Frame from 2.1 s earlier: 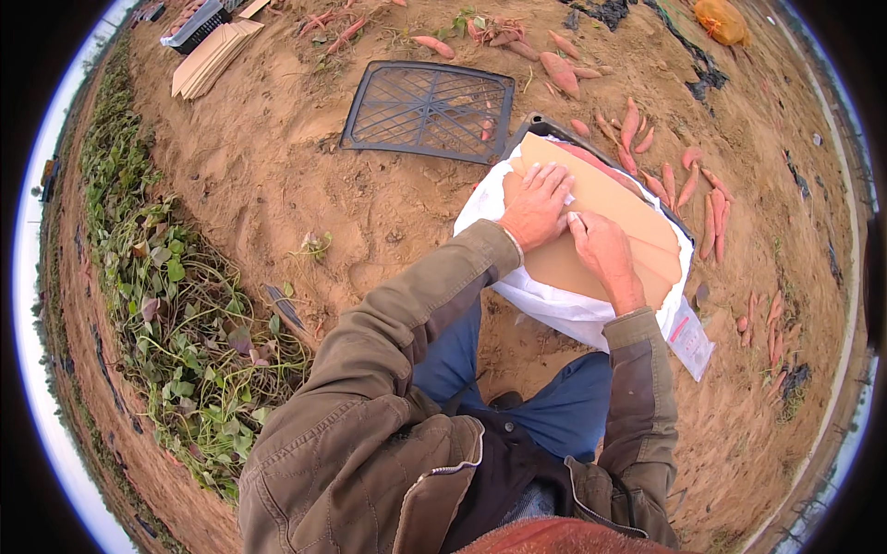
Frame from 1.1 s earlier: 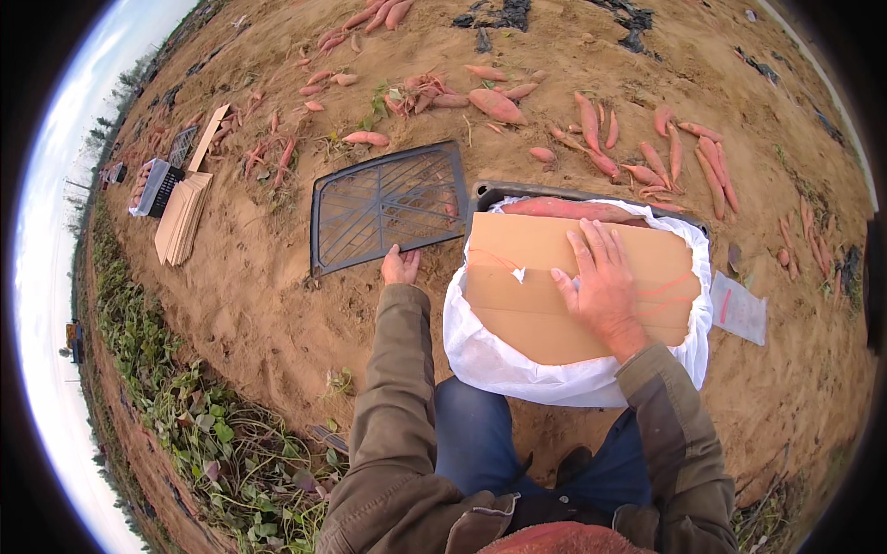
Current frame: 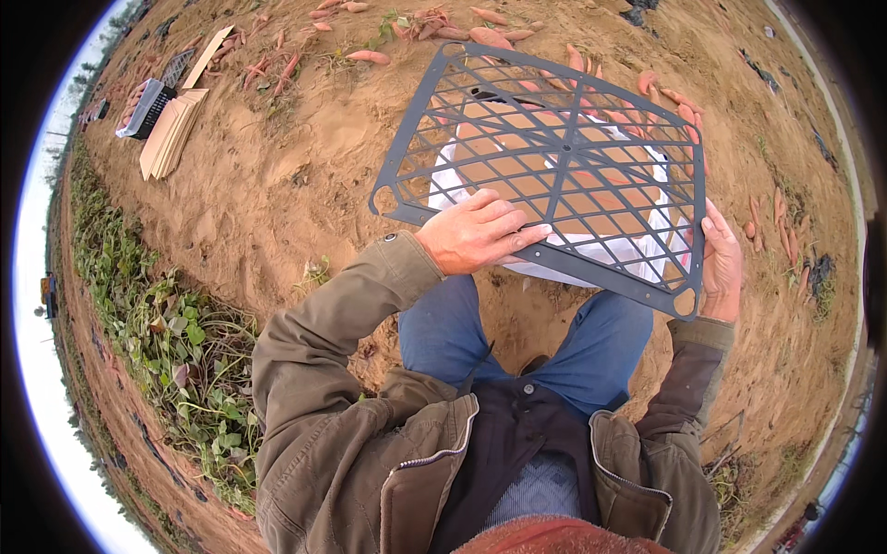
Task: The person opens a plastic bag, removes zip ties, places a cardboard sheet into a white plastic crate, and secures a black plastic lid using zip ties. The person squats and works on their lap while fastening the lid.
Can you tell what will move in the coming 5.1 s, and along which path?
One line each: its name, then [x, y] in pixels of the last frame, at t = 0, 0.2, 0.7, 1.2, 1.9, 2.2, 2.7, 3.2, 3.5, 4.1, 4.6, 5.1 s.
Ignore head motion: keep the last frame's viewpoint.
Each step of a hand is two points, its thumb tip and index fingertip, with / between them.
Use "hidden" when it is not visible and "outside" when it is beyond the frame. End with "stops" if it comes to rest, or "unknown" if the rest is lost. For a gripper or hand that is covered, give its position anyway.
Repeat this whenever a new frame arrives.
black plastic lattice crate lid: [567, 148] [579, 167] stops
bundle of white zip ties: hidden hidden [638, 296] [622, 301] [679, 319] [704, 287] [615, 271] [615, 272] [612, 277] [643, 275] [679, 350] hidden
white zip tie: hidden hidden hidden hidden hidden hidden hidden hidden hidden [591, 267] [482, 132] [524, 223]
white zip tie: hidden hidden hidden hidden hidden hidden hidden hidden hidden [589, 265] [457, 133] [516, 187]
left hand: [507, 254]/[545, 227] [523, 262]/[556, 241] [530, 285]/[547, 257] [517, 340]/[529, 326] [544, 324]/[553, 313] [620, 272]/[626, 263] [570, 246]/[576, 253] [574, 267]/[574, 262] [572, 279]/[575, 274] [556, 268]/[558, 263] [426, 202]/[442, 204] [458, 217]/[457, 212]
right hand: [704, 220]/[699, 200] [690, 235]/[691, 216] [683, 260]/[681, 254] [608, 314]/[624, 315] [672, 314]/[672, 308] [691, 299]/[677, 280] [599, 285]/[588, 263] [602, 275]/[597, 268] [595, 274]/[592, 277] [628, 275]/[629, 278] [677, 329]/[677, 332] [689, 330]/[696, 334]

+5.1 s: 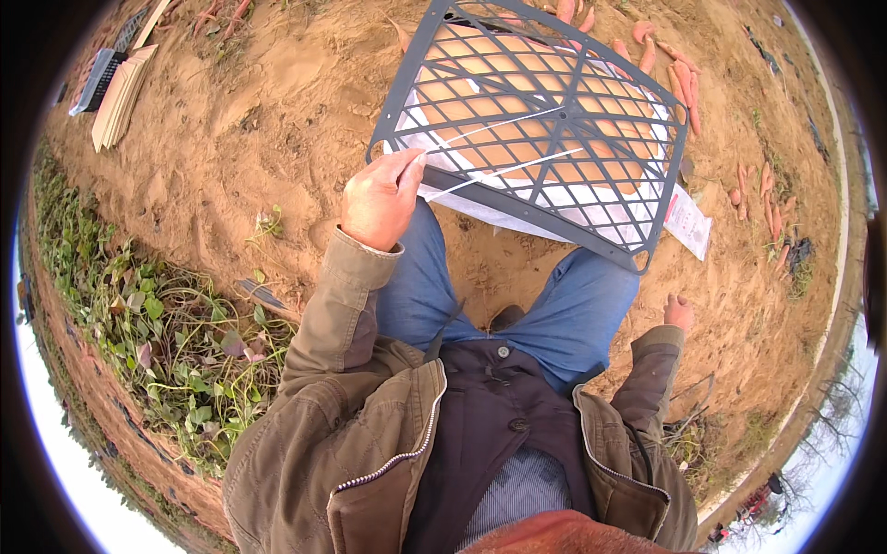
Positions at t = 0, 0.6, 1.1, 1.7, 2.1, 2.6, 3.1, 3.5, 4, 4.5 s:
black plastic lattice crate lid: [565, 114] [565, 114] [560, 101] [554, 101] [555, 97] [559, 97] [559, 93] [561, 110] stops
white zip tie: [502, 169] [571, 172] [548, 51] [472, 39] [446, 38] [429, 48] [423, 52] [445, 61] [447, 57] [436, 68]
white zip tie: [492, 126] [507, 167] [456, 187] stops
left hand: [422, 161]/[421, 155] [465, 190]/[473, 206] [410, 76]/[423, 79] [411, 72]/[423, 83] [414, 74]/[425, 89] [418, 70]/[423, 97] [413, 69]/[430, 91] [410, 83]/[419, 89] [426, 93]/[439, 92] [428, 88]/[435, 89]
right hand: [668, 291]/[674, 295] [563, 164]/[560, 140] [556, 46]/[528, 52] [462, 46]/[454, 50] [435, 47]/[432, 54] [425, 54]/[429, 58] [420, 58]/[429, 61] [429, 69]/[434, 71] [430, 64]/[438, 71] [425, 72]/[432, 78]

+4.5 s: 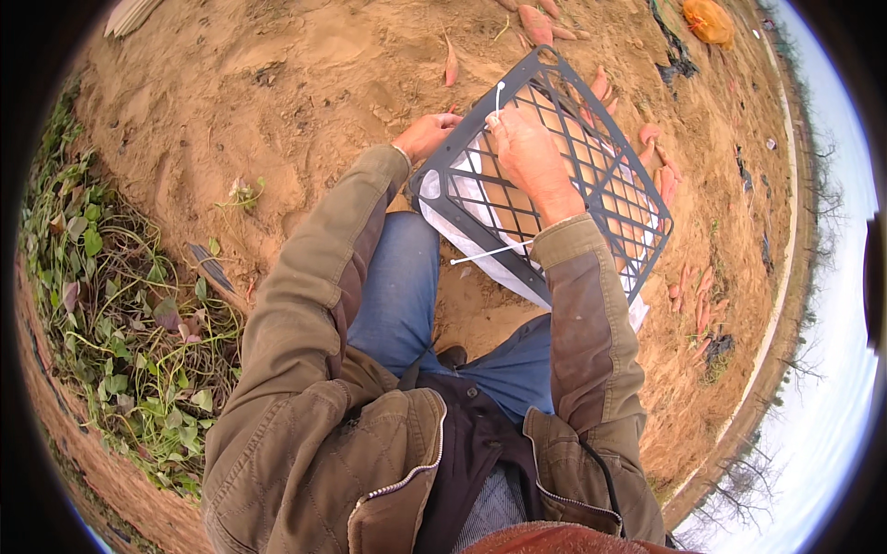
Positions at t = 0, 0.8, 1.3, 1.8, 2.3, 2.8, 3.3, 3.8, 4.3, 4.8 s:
white zip tie: [495, 115] [488, 124] [489, 109] [486, 109] [478, 117] [470, 123] [472, 122] [475, 120] stops
left hand: [471, 127]/[473, 129] [458, 139]/[462, 143] [451, 142]/[458, 137] [450, 145]/[458, 141] [442, 144]/[439, 139] [461, 112]/[455, 113] [467, 127]/[463, 123] [470, 125]/[468, 120] [475, 124]/[472, 118] [473, 129]/[475, 120]
right hand: [498, 121]/[495, 127] [491, 127]/[487, 126] [498, 117]/[490, 122] [487, 122]/[481, 129] [488, 119]/[488, 124] [480, 126]/[477, 126] [481, 125]/[479, 122] stops

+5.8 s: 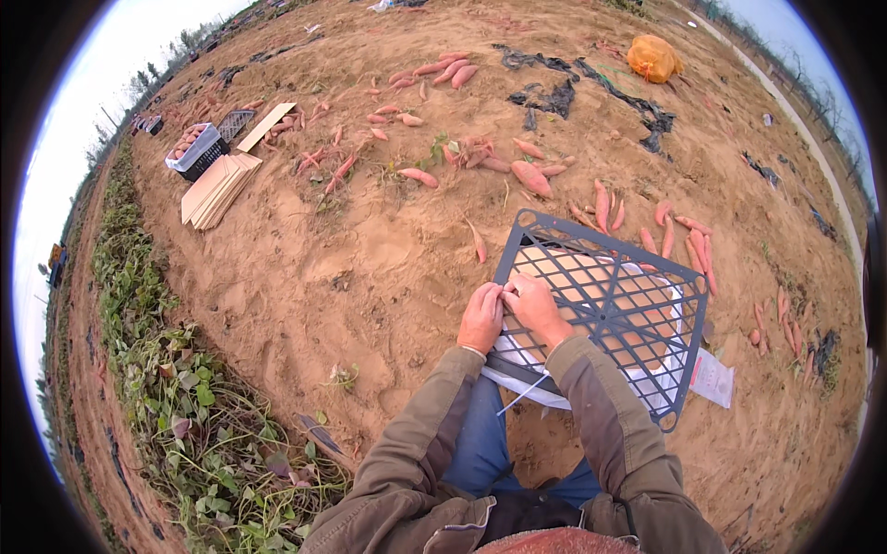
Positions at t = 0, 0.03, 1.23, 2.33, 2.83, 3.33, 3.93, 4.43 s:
white zip tie: [503, 289] [503, 290] [501, 291] [485, 296] stops
white zip tie: [525, 392] [525, 392] [525, 392] [525, 392] [525, 392] [537, 367] [586, 384] [648, 363]
left hand: [501, 299]/[499, 288] [502, 300]/[500, 289] [502, 299]/[498, 290] [472, 289]/[471, 301] [481, 299]/[484, 307] [516, 389]/[499, 383] [574, 392]/[557, 410] [623, 354]/[622, 376]
right hand: [503, 295]/[509, 293] [503, 295]/[510, 293] [508, 291]/[515, 293] [505, 283]/[510, 291] [502, 286]/[506, 290] [519, 295]/[525, 296] [607, 367]/[591, 379] [678, 350]/[657, 344]

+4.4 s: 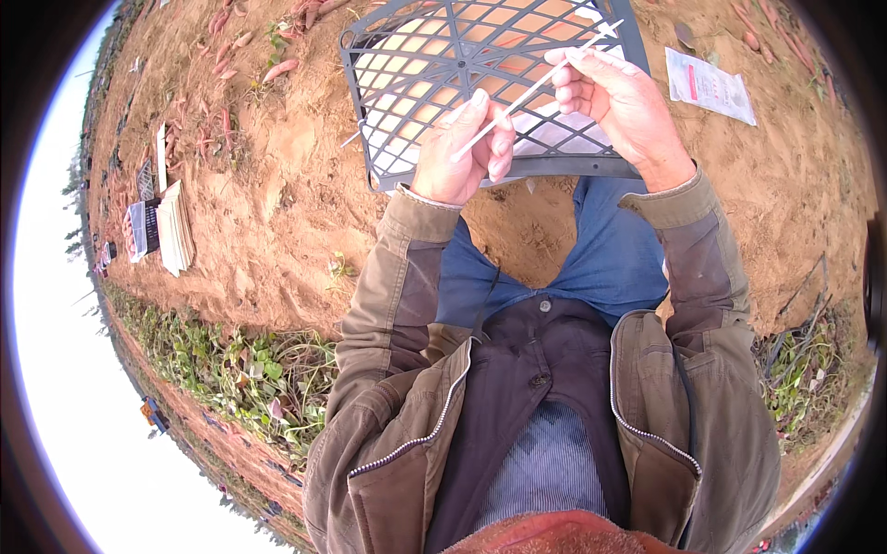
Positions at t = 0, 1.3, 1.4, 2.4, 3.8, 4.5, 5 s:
white zip tie: [534, 90] [518, 55] [516, 57] [584, 50] [597, 62] [586, 63] [592, 70]
left hand: [483, 97]/[509, 123] [453, 65]/[479, 86] [459, 66]/[482, 89] [556, 43]/[546, 66] [610, 54]/[597, 60] [606, 55]/[593, 57] [604, 61]/[593, 66]
right hand: [582, 53]/[549, 58] [632, 54]/[634, 58] [635, 56]/[628, 58] [665, 64]/[646, 64] [609, 80]/[607, 77] [613, 83]/[602, 81] [612, 74]/[594, 80]

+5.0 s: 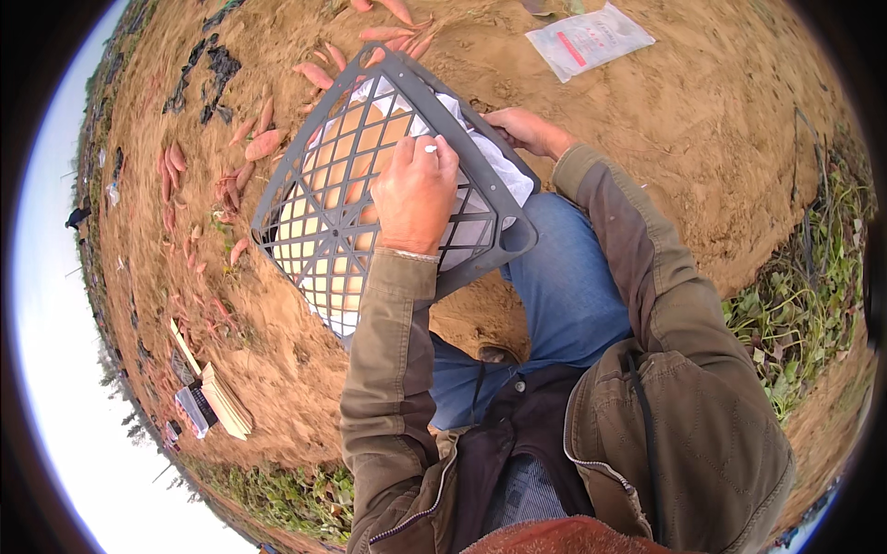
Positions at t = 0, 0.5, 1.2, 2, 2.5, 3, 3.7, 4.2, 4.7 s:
white zip tie: [446, 144] [451, 146] [484, 120] [490, 108] [474, 127] stops
left hand: [438, 142]/[430, 157] [444, 142]/[437, 160] [461, 135]/[453, 145] [459, 139]/[450, 149] [464, 149]/[457, 143] [462, 140]/[455, 135] stops
right hand: [480, 118]/[472, 133] [486, 121]/[479, 132] [509, 99]/[503, 106] [492, 105]/[490, 113] [485, 112]/[483, 107] [484, 123]/[472, 114] [482, 122]/[476, 117] [480, 127]/[485, 126] [483, 127]/[481, 122]

